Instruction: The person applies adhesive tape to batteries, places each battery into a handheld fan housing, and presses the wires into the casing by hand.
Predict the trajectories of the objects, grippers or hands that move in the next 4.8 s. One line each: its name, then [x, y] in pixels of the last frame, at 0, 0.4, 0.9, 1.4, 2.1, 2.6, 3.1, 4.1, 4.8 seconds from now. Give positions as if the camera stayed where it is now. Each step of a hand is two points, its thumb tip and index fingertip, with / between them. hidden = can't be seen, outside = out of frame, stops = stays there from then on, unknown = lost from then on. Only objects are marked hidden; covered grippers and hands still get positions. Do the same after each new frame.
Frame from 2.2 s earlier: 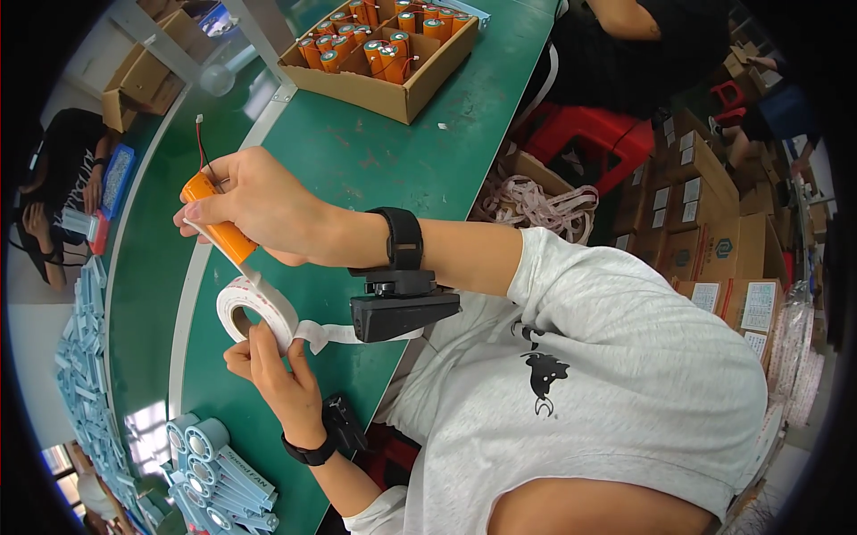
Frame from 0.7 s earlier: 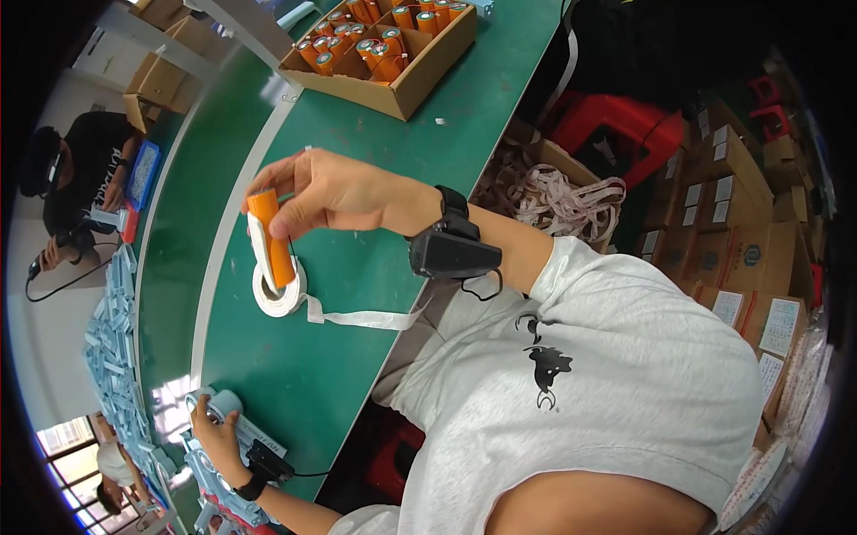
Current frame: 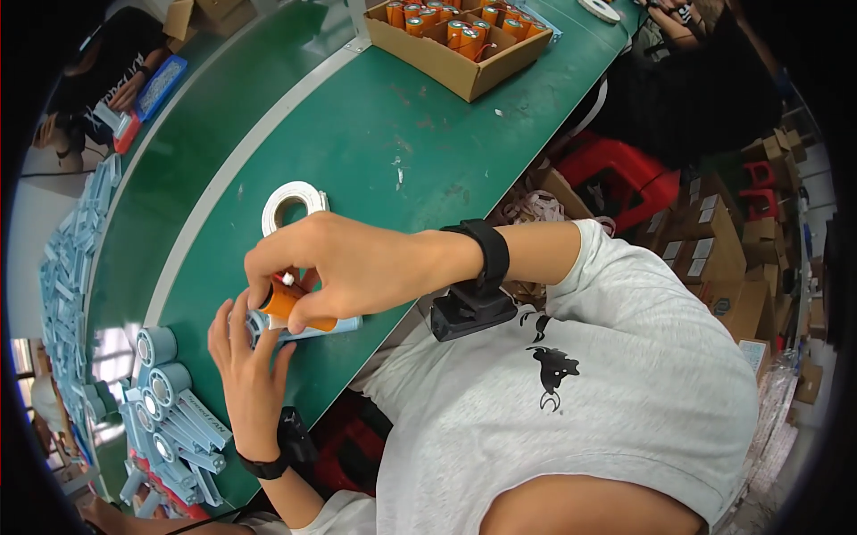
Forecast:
orange battery with wire: [297, 306] [317, 312] [309, 330] [320, 320] [170, 97] outside stops
light blue fan housing: [297, 325] [276, 331] [291, 352] [313, 343] [161, 125] [306, 9] stops
cardboard divider: [462, 19] [462, 19] [462, 19] [462, 19] [462, 19] [462, 19] [462, 19] hidden [408, 34]
left hand: [287, 352]/[272, 326] [292, 332]/[287, 319] [276, 317]/[271, 298] [273, 332]/[266, 312] [141, 182]/[129, 163] [213, 234]/[191, 203] [228, 262]/[215, 242] [232, 256]/[218, 234] [311, 270]/[293, 240]
right hand: [303, 319]/[273, 303] [329, 316]/[314, 308] [311, 311]/[291, 314] [330, 305]/[286, 295] [467, 58]/[469, 40] [438, 22]/[436, 12] [346, 87]/[344, 68] outside [347, 23]/[355, 11]

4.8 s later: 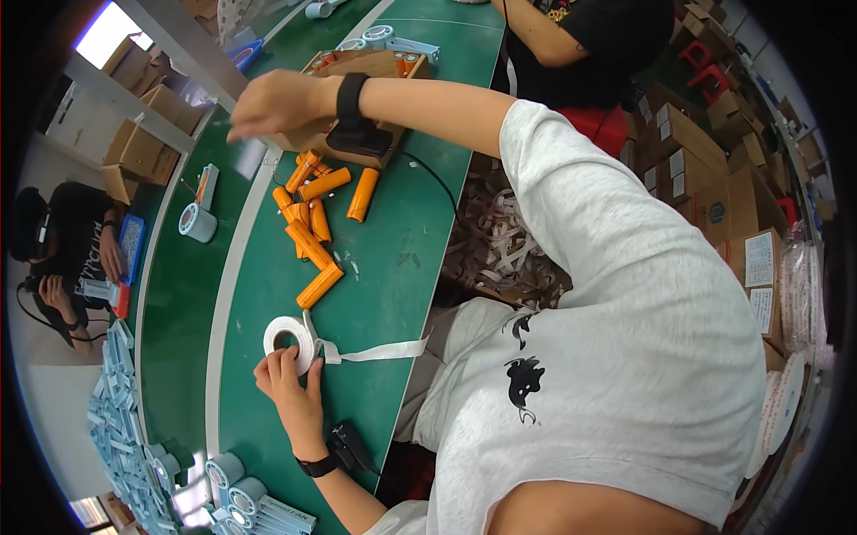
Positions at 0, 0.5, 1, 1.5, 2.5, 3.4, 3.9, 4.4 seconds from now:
white adhesive tape roll: [288, 345] [271, 366] [250, 391] [280, 438] [253, 377] [275, 369] [288, 407] [288, 407]
cardboard divider: [301, 134] [329, 172] [455, 152] [455, 152] hidden hidden hidden hidden
orange battery with wire: [309, 245] [297, 261] [286, 277] [276, 292] [252, 324] [244, 312] [239, 313] [334, 377]
light blue fan housing: hidden hidden [239, 479] [239, 479] [239, 479] [239, 479] [239, 479] [292, 485]
orange battery with wire: [319, 285] [319, 285] [302, 356] [289, 325] stops
left hand: [321, 367]/[296, 350] [294, 374]/[277, 368] [275, 400]/[256, 393] [316, 463]/[295, 451] [287, 380]/[253, 367] [308, 366]/[288, 364] [278, 423]/[255, 417] [266, 487]/[242, 489]
right hand: [246, 152]/[248, 136] [292, 246]/[296, 233] [310, 350]/[287, 335] [295, 313]/[277, 300] [247, 340]/[244, 321] [229, 316]/[245, 304] [225, 295]/[222, 281] [343, 378]/[307, 355]

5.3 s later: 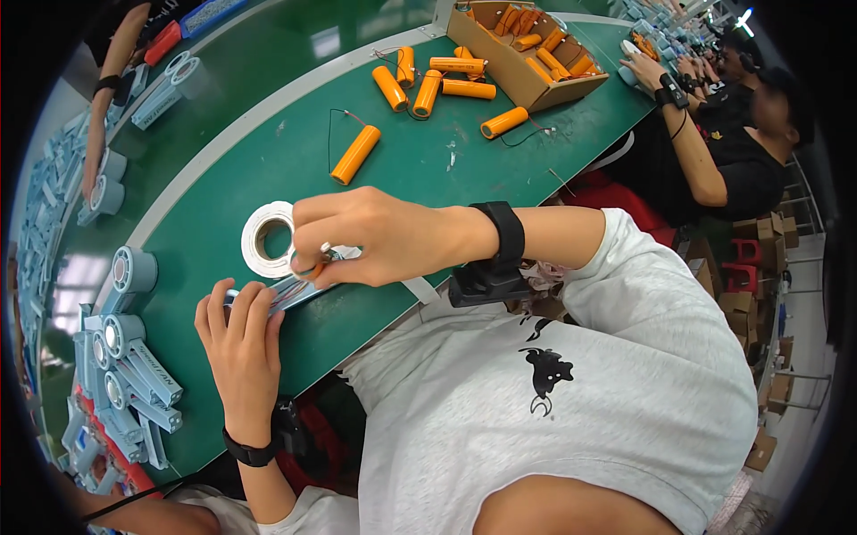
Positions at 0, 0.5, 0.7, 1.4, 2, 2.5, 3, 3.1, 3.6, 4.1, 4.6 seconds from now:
white adhesive tape roll: [274, 239] [274, 239] [274, 239] [274, 239] [339, 247] [288, 121] [372, 126] [364, 126] [331, 144] [232, 197] [224, 237]
orange battery with wire: [319, 270] [297, 282] [292, 285] [269, 299] [247, 207] hidden hidden hidden hidden hidden [445, 17]
light blue fan housing: [279, 293] [278, 299] [274, 302] [262, 321] [272, 205] outside [467, 7] [471, 8] [527, 8] outside outside
pair of light blue fan housings: [104, 187] [104, 187] [104, 187] [104, 187] [104, 187] [157, 123] [146, 187] [142, 264] [159, 290] stops
light blue fan housing: [157, 86] [157, 86] [157, 86] [157, 86] [157, 86] [157, 86] [157, 86] [157, 86] [157, 86] [157, 86] outside
light blue fan housing: [170, 91] [170, 91] [170, 91] [170, 91] [170, 91] [170, 91] [170, 91] [170, 91] [170, 91] [170, 91] outside
left hand: [273, 316]/[266, 298] [247, 304]/[248, 297] [242, 301]/[245, 294] [238, 314]/[228, 287] [175, 218]/[149, 128] [130, 167]/[127, 109] [145, 245]/[113, 205] [161, 312]/[113, 277] [346, 159]/[322, 120] [223, 237]/[228, 201] [172, 304]/[211, 239]
right hand: [321, 287]/[314, 268] [324, 292]/[316, 285] [312, 291]/[307, 284] [289, 299]/[279, 301] [264, 271]/[245, 243] outside [389, 29]/[375, 43] [385, 30]/[373, 45] [406, 12]/[385, 22] outside [330, 3]/outside

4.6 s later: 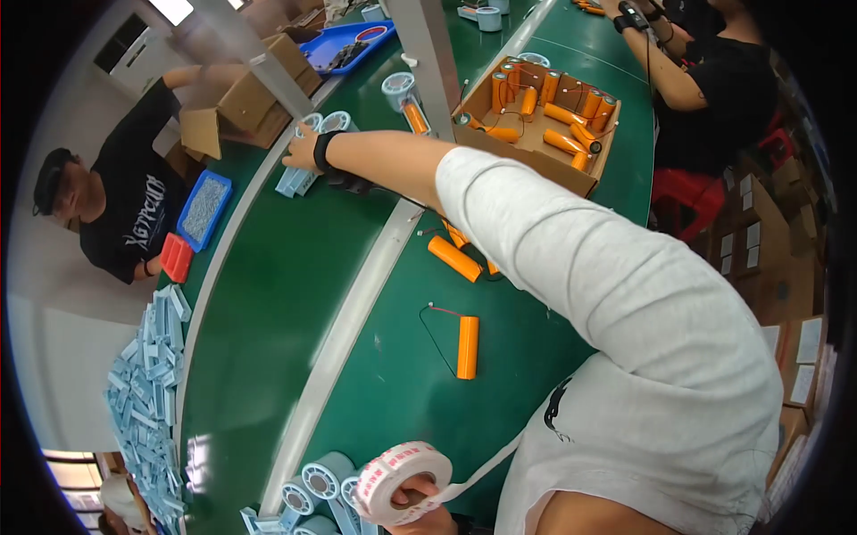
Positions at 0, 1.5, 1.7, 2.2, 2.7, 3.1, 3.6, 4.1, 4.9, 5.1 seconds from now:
white adhesive tape roll: [403, 483] [318, 473] [328, 466] [380, 423] [413, 416] [417, 410] [489, 341] [485, 327] stops
orange battery with wire: [467, 346] [467, 346] [467, 346] [472, 325] [467, 389] [463, 356] [578, 143] [649, 324] [677, 445] [674, 460]
light blue fan housing: [297, 158] [398, 440] [398, 440] [398, 440] [398, 440] [398, 440] [398, 440] [344, 412] [532, 436] [518, 439]
light blue fan housing: [321, 147] [373, 430] stops
left hand: outside/[395, 490] [349, 455]/[306, 453] [362, 450]/[325, 445] [400, 441]/[379, 425] [419, 433]/[412, 410] [434, 419]/[415, 400] [484, 360]/[475, 338] [352, 351]/[322, 331] [481, 442]/[480, 422] [499, 428]/[490, 411]
right hand: [305, 165]/[281, 166] [592, 418]/[586, 414] [546, 356]/[542, 344] [455, 343]/[440, 326] [443, 387]/[415, 366] [410, 340]/[392, 331] [574, 121]/[547, 93] [576, 324]/[561, 293] [579, 424]/[569, 434] [575, 429]/[566, 443]

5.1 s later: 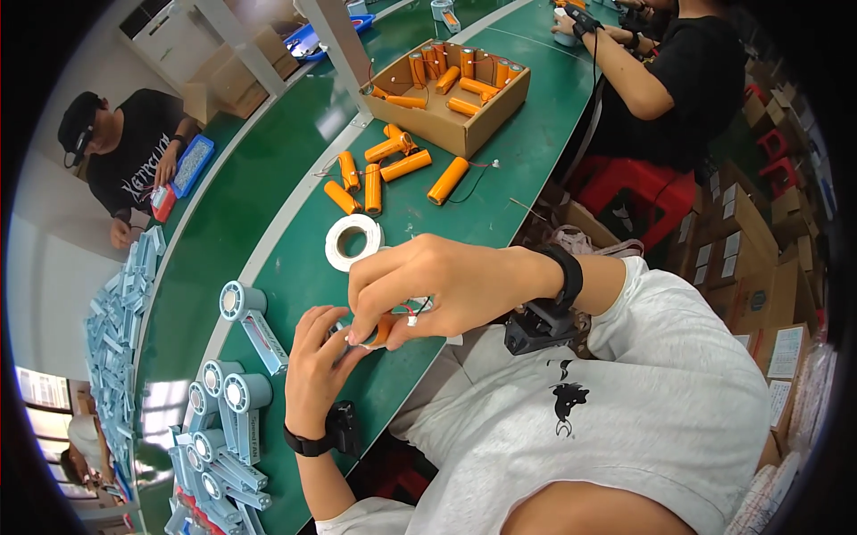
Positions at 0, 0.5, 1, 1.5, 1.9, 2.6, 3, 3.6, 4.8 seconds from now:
white adhesive tape roll: [354, 242] [354, 242] [354, 242] [354, 242] [354, 242] [354, 242] [362, 235] [271, 279] [308, 299]
orange battery with wire: [382, 329] [399, 296] [380, 311] [402, 316] [412, 318] [230, 206] [294, 146] stops
light blue fan housing: [343, 337] [374, 324] [368, 325] [361, 331] [387, 333] [226, 222] [335, 105] stops
orange battery with wire: [447, 181] [447, 181] [447, 181] [447, 181] [447, 181] [433, 177] [496, 223] [400, 280] [325, 222]
left hand: [368, 354]/[357, 329] [370, 343]/[361, 331] [371, 341]/[363, 334] [342, 329]/[338, 330] [354, 346]/[340, 317] [217, 235]/[204, 216] [372, 278]/[352, 253] [302, 311]/[268, 280] [329, 322]/[311, 306]
right hand: [395, 340]/[365, 339] [408, 317]/[397, 307] [425, 327]/[413, 319] [384, 323]/[382, 315] [387, 322]/[373, 321] [434, 208]/[433, 198] [492, 240]/[471, 210] [380, 305]/[386, 300] [306, 231]/[314, 230]

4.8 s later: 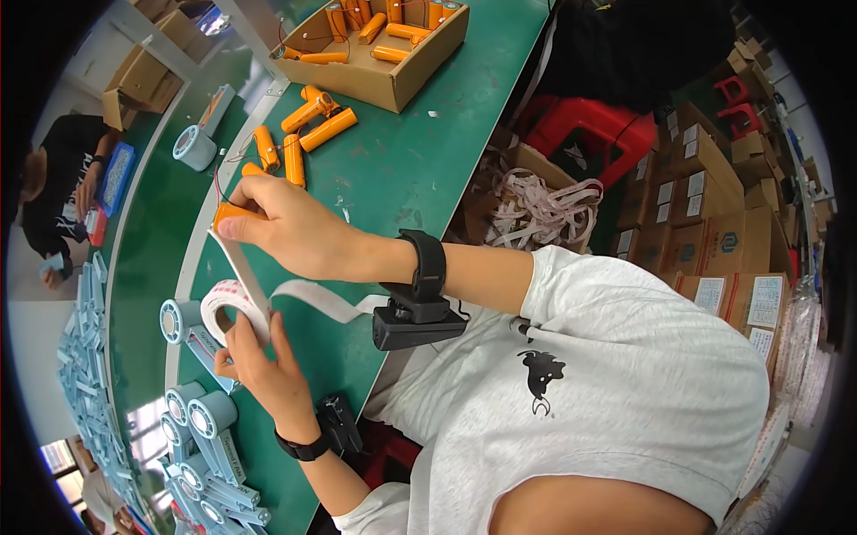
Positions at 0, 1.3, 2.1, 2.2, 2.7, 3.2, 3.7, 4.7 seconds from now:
white adhesive tape roll: [237, 314] [271, 254] [271, 254] [271, 254] [271, 254] [271, 254] [271, 254] [195, 296]
light blue fan housing: [194, 337] [267, 344] [254, 341] [259, 335] [270, 335] [254, 335] [160, 256] [178, 202]
orange battery with wire: [238, 219] [354, 277] [250, 318] [267, 318] [284, 320] [280, 315] [162, 229] [185, 173]
orange battery with wire: [253, 171] [253, 171] [253, 171] [253, 171] [253, 171] [253, 171] [253, 145] [336, 265]
left hand: [272, 324]/[248, 311] [251, 345]/[216, 337] [280, 341]/[264, 326] [277, 339]/[260, 327] [232, 339]/[239, 331] [242, 370]/[213, 325] [156, 274]/[136, 272] [228, 311]/[190, 289]
right hand: [220, 235]/[230, 230] [351, 297]/[315, 269] [271, 319]/[263, 304] [280, 321]/[275, 309] [275, 320]/[264, 323] [260, 297]/[244, 305] [240, 198]/[235, 185] [325, 291]/[333, 276]

